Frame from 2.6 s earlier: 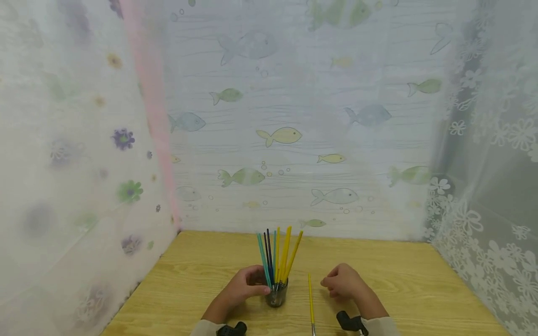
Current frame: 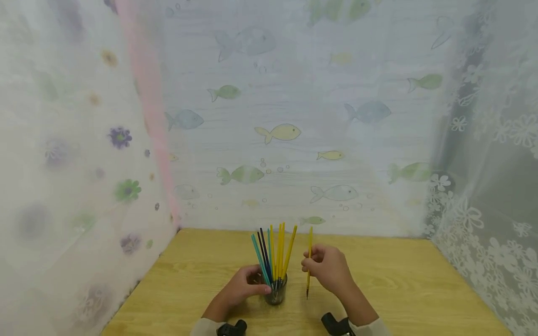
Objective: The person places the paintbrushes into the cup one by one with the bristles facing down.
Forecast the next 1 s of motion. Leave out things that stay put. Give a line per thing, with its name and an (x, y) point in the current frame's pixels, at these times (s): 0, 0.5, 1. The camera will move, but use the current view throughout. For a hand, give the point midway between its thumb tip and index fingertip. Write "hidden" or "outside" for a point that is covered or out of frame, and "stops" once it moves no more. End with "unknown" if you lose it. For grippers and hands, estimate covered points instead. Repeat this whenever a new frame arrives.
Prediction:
yellow paintbrush: (309, 262) (306, 246) (293, 255)
right hand: (300, 259) (301, 245) (290, 253)

